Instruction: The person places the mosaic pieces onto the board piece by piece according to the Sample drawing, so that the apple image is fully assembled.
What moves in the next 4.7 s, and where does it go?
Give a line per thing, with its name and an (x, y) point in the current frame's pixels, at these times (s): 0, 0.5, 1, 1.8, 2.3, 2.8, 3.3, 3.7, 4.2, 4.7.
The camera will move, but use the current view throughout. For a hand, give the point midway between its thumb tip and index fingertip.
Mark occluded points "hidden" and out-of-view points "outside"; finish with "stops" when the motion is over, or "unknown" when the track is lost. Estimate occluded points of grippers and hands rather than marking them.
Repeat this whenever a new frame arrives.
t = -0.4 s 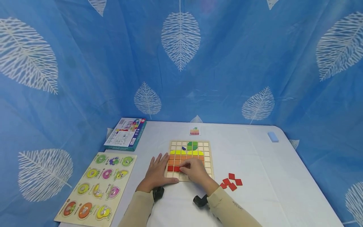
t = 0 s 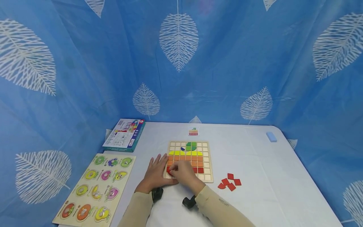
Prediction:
right hand: (171, 173) (170, 173) (171, 175) (170, 177) (170, 177) (187, 170) (216, 168) (223, 177) (226, 182) (229, 179)

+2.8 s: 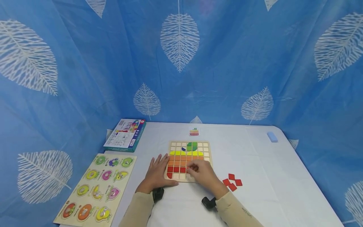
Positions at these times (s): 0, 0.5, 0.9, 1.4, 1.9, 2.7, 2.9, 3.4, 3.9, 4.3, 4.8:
red square mosaic tile: (231, 177) (231, 177) (231, 177) (232, 177) (231, 176) (229, 175) (225, 173) (207, 167) (186, 172) (177, 176) (176, 176)
right hand: (188, 170) (217, 168) (224, 177) (227, 182) (230, 179) (230, 177) (225, 175) (207, 170) (186, 174) (177, 178) (176, 178)

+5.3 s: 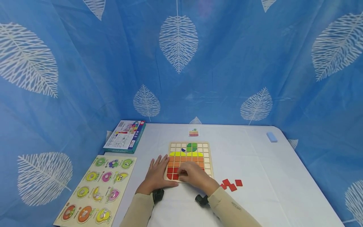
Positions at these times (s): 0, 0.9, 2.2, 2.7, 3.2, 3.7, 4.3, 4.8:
red square mosaic tile: (239, 183) (239, 183) (230, 176) (212, 169) (186, 174) (182, 177) stops
right hand: (179, 177) (230, 173) (230, 177) (212, 171) (187, 176) (183, 179) (185, 178) (188, 174)

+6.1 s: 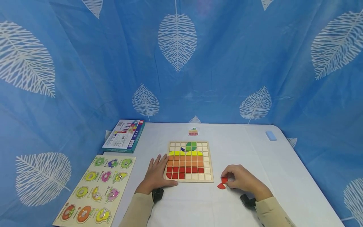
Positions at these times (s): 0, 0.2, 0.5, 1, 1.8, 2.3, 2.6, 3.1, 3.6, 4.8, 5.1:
red square mosaic tile: (225, 180) (222, 178) (204, 174) (188, 175) stops
red square mosaic tile: (232, 187) (232, 187) (232, 187) (232, 187) (233, 185) (234, 184) (235, 185) (228, 178) (197, 176) stops
right hand: (225, 182) (222, 179) (205, 176) (189, 177) (217, 181) (230, 187) (233, 188) (227, 180) (197, 178) (218, 186) (220, 189)

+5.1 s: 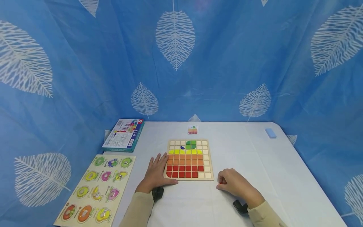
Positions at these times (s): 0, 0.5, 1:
red quarter-circle mosaic tile: (223, 182) (214, 176) hidden
right hand: (220, 187) (213, 180) unknown

